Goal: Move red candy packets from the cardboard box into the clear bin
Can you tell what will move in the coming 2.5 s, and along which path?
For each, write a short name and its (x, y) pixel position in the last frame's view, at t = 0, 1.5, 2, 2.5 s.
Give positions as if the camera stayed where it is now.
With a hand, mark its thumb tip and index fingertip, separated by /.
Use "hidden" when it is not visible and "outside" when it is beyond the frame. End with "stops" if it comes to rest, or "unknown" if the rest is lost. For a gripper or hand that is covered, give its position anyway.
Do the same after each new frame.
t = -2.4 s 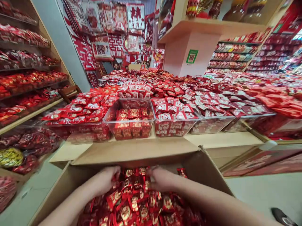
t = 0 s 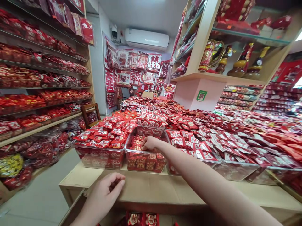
right hand: (139, 144)/(140, 147) outside unknown

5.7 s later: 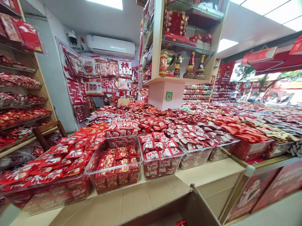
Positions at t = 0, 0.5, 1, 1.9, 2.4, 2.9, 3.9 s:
red and gold candy packet: hidden hidden (111, 209) outside (123, 158) hidden hidden

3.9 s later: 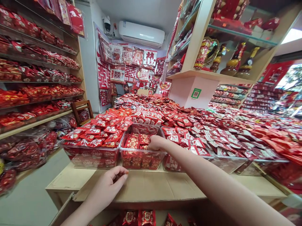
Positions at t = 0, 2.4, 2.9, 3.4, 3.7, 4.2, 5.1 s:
red and gold candy packet: hidden (159, 197) (154, 198) (155, 197) (163, 140) (157, 144) hidden

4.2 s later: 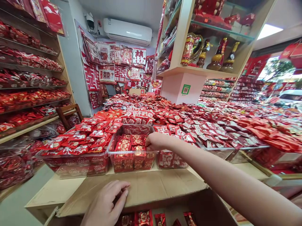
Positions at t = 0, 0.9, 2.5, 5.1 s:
left hand: (126, 192)/(130, 188) (128, 193)/(131, 188) (123, 184)/(127, 186) (119, 183)/(120, 183)

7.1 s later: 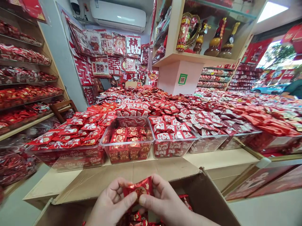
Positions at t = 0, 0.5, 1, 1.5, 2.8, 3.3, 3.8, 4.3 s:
red and gold candy packet: (139, 190) (131, 118) (119, 125) (116, 126) (120, 125) (119, 124) (118, 120) (124, 178)
left hand: (136, 190)/(132, 187) (113, 173)/(115, 175) (112, 174)/(115, 180) (112, 175)/(115, 180) (114, 175)/(115, 181) (113, 175)/(115, 181) (110, 173)/(114, 165) (122, 179)/(125, 165)
right hand: (141, 199)/(144, 190) (132, 121)/(130, 116) (121, 125)/(118, 123) (118, 125)/(118, 127) (119, 129)/(123, 126) (120, 129)/(124, 125) (124, 117)/(124, 118) (131, 169)/(131, 171)

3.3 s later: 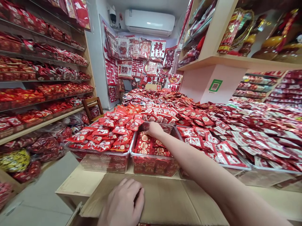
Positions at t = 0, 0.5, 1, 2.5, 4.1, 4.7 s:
red and gold candy packet: (144, 127) (151, 125) (164, 206) (151, 132) hidden hidden
left hand: (142, 188)/(142, 195) (141, 188)/(143, 176) (163, 207)/(160, 183) (134, 181)/(137, 189) (139, 184)/(140, 183) outside
right hand: (145, 132)/(149, 129) (159, 122)/(158, 123) (174, 195)/(174, 198) (147, 126)/(149, 125) (156, 140)/(156, 143) outside

